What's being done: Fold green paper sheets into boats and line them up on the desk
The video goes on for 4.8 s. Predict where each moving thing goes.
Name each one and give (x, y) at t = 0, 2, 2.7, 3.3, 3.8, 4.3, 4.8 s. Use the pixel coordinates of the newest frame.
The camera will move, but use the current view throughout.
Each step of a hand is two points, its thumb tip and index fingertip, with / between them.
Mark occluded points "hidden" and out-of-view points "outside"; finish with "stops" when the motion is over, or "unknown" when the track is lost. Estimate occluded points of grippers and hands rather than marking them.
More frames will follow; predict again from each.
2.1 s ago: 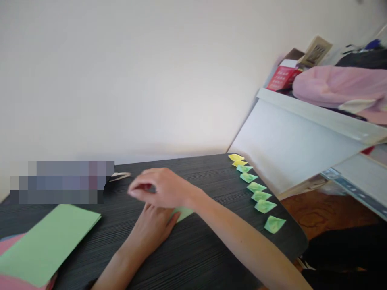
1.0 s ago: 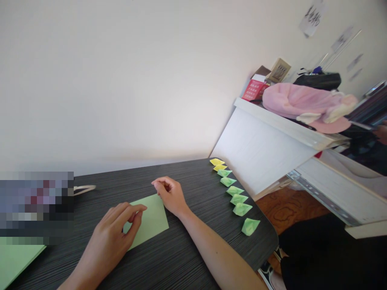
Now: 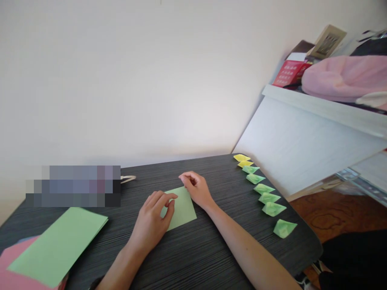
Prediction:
stack of green paper sheets: (60, 244) (60, 244) (60, 244) (60, 244) (71, 234) (70, 228) (65, 241)

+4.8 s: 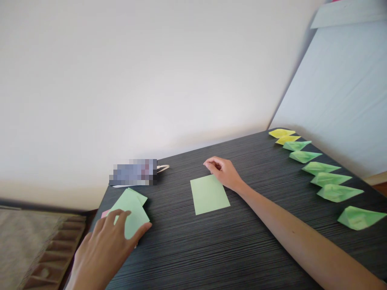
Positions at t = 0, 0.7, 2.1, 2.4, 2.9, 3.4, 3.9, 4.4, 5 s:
green paper sheet: (209, 194) (209, 191) (202, 173) stops
left hand: (148, 220)/(135, 209) (204, 182)/(203, 178) (195, 171)/(191, 164) (194, 170)/(197, 169) (195, 170)/(200, 173) stops

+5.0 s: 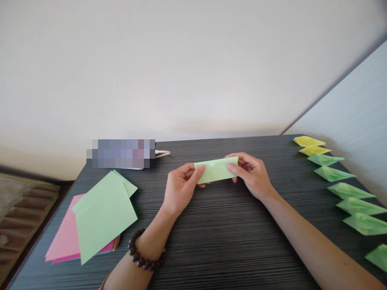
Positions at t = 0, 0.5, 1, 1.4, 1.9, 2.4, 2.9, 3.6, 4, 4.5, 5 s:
green paper sheet: (216, 170) (215, 170) (215, 170) (216, 170) (215, 170) (216, 170) (216, 170) (218, 177) (220, 183) (220, 187) (219, 189)
left hand: (207, 166)/(209, 169) (206, 167)/(206, 167) (204, 164)/(206, 167) (205, 166)/(206, 166) (206, 167)/(205, 166) (206, 167)/(205, 166) (206, 168)/(206, 166) (210, 174)/(210, 174) (212, 178)/(213, 178) (214, 181)/(216, 182) (210, 179)/(211, 181)
right hand: (228, 166)/(225, 160) (228, 166)/(225, 160) (227, 167)/(225, 160) (228, 168)/(226, 161) (228, 167)/(225, 160) (228, 167)/(225, 160) (229, 167)/(225, 160) (223, 172)/(223, 166) (220, 176)/(222, 177) (218, 181)/(220, 182) (219, 180)/(220, 183)

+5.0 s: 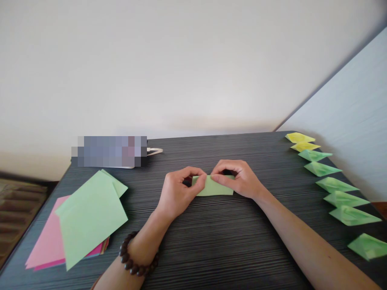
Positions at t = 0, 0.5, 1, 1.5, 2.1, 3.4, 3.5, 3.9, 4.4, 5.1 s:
green paper sheet: (212, 186) (208, 183) (212, 176) (209, 181) (208, 182) (224, 180) (225, 180) (226, 184) (221, 194) (221, 185)
left hand: (203, 177)/(205, 179) (199, 170)/(198, 173) (195, 172)/(197, 171) (197, 169)/(201, 168) (202, 176)/(206, 177) (223, 195)/(227, 181) (222, 194)/(226, 182) (221, 195)/(227, 180) (215, 187)/(220, 190) (201, 178)/(205, 181)
right hand: (213, 178)/(213, 180) (217, 173)/(225, 180) (218, 164)/(221, 170) (217, 168)/(222, 175) (213, 176)/(212, 178) (231, 174)/(229, 172) (230, 174)/(230, 173) (230, 176)/(230, 178) (226, 189)/(226, 189) (234, 176)/(235, 179)

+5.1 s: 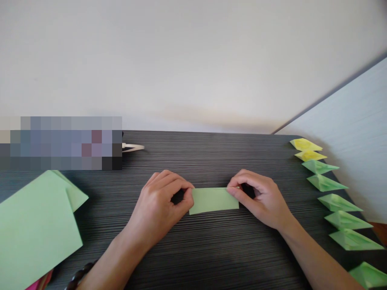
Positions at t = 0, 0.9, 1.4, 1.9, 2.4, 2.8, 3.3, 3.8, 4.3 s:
green paper sheet: (213, 200) (211, 205) (208, 212) (217, 200) (212, 209) (207, 205) (206, 199) (205, 197) (201, 196)
left hand: (188, 189)/(194, 193) (192, 192)/(193, 196) (200, 200)/(204, 206) (188, 191)/(194, 194) (204, 201)/(208, 198) (200, 197)/(202, 202) (199, 195)/(206, 189) (198, 196)/(207, 184) (194, 192)/(205, 182)
right hand: (231, 189)/(231, 193) (225, 192)/(226, 195) (218, 203)/(217, 204) (232, 192)/(229, 195) (223, 201)/(221, 202) (225, 196)/(222, 200) (219, 194)/(218, 193) (220, 194)/(210, 188) (221, 202)/(207, 194)

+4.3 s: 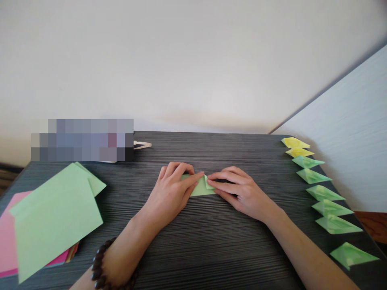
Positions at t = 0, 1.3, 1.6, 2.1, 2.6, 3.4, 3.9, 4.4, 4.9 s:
green paper sheet: (201, 186) (201, 186) (201, 186) (203, 185) (204, 184) (206, 183) (202, 193) (202, 208) (207, 216)
left hand: (195, 183)/(205, 175) (190, 184)/(207, 174) (192, 184)/(206, 174) (199, 184)/(205, 174) (206, 187)/(208, 179) (207, 185)/(207, 177) (206, 185)/(204, 180) (209, 191)/(209, 195) (207, 194)/(207, 206)
right hand: (218, 191)/(206, 184) (218, 190)/(204, 184) (217, 191)/(204, 183) (215, 196)/(206, 187) (218, 198)/(209, 192) (223, 189)/(217, 190) (215, 189)/(212, 190) (219, 199)/(218, 204) (222, 187)/(223, 196)

